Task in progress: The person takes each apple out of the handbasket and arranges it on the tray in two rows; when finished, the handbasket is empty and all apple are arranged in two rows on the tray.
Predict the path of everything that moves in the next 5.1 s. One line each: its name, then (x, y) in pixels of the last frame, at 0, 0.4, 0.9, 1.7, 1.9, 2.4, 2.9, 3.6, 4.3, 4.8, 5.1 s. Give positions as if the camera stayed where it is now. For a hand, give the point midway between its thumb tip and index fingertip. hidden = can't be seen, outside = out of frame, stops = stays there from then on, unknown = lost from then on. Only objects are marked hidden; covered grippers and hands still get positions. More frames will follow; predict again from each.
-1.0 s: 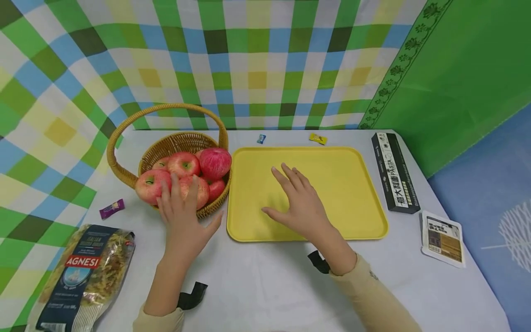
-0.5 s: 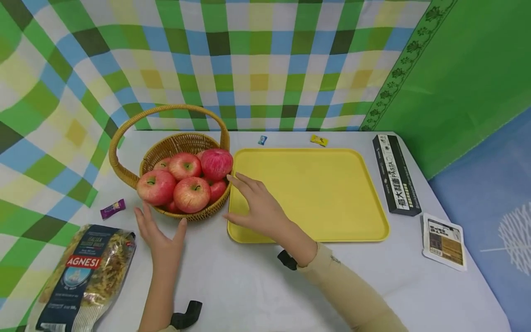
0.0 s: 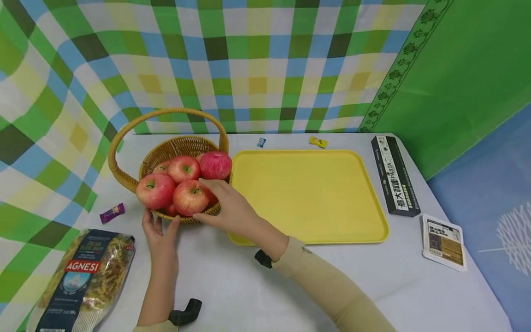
red-yellow apple: (191, 197) (191, 198) (191, 198) (208, 183) (222, 171) (253, 157) (258, 158) (253, 164) stops
right hand: (199, 200) (192, 196) (192, 196) (213, 180) (230, 170) (256, 155) (262, 157) (257, 162) (255, 160) (251, 157) (240, 161)

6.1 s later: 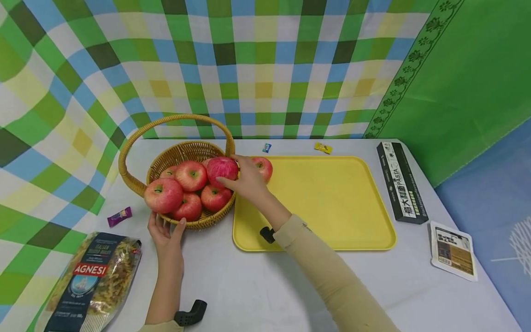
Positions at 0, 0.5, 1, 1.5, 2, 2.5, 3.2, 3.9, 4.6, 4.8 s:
deep pink-red apple: (222, 172) (221, 170) (222, 170) (237, 168) (271, 165) (293, 170) stops
right hand: (227, 166) (222, 165) (225, 166) (240, 164) (273, 162) (297, 169) (297, 169) (297, 163) (270, 159) (254, 163)

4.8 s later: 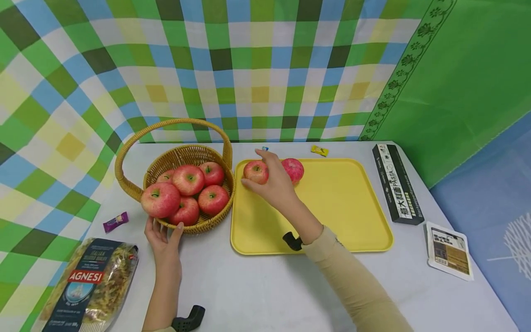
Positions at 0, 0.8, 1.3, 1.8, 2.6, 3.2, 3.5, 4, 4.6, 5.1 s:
red-yellow apple: (188, 180) (188, 180) (188, 180) (188, 179) (191, 179) (211, 177) (225, 174) (275, 169) (326, 163) (325, 169)
right hand: (252, 166) (207, 178) (197, 179) (190, 179) (192, 178) (214, 175) (229, 173) (281, 170) (332, 161) (331, 167)

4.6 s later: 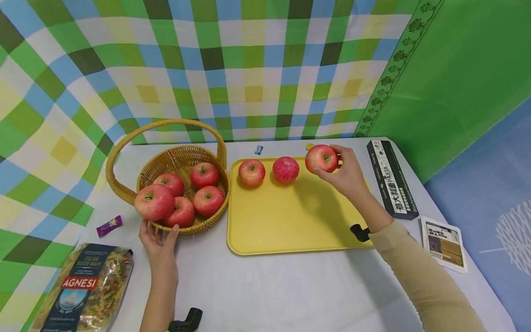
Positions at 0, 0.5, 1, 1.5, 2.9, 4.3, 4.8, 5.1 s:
red-yellow apple: (321, 160) (320, 167) (316, 169) stops
right hand: (326, 158) (327, 164) (323, 165) (321, 166) (246, 168) (153, 199) stops

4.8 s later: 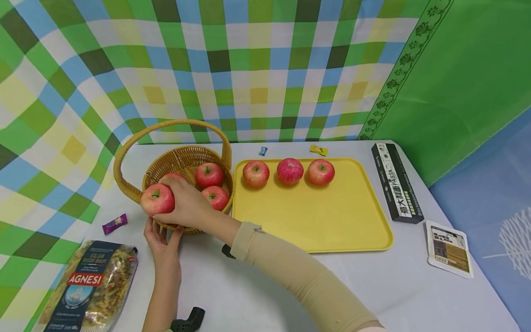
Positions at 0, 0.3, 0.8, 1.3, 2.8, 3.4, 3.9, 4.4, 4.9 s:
large pinkish-red apple: (158, 201) (160, 200) (184, 191) (231, 174) (359, 172) stops
right hand: (159, 199) (160, 198) (186, 191) (235, 174) (367, 169) (361, 169) (363, 167) (362, 149) (318, 153)

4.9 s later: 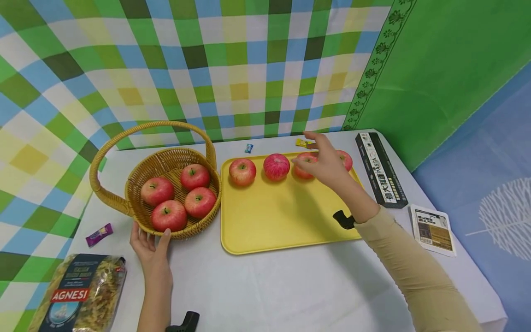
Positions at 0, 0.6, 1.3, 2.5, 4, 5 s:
red apple: (200, 203) (200, 203) (200, 203) (195, 202) (247, 208) (244, 213)
right hand: (302, 146) (233, 175) (197, 195) (193, 202) (245, 210) (235, 203)

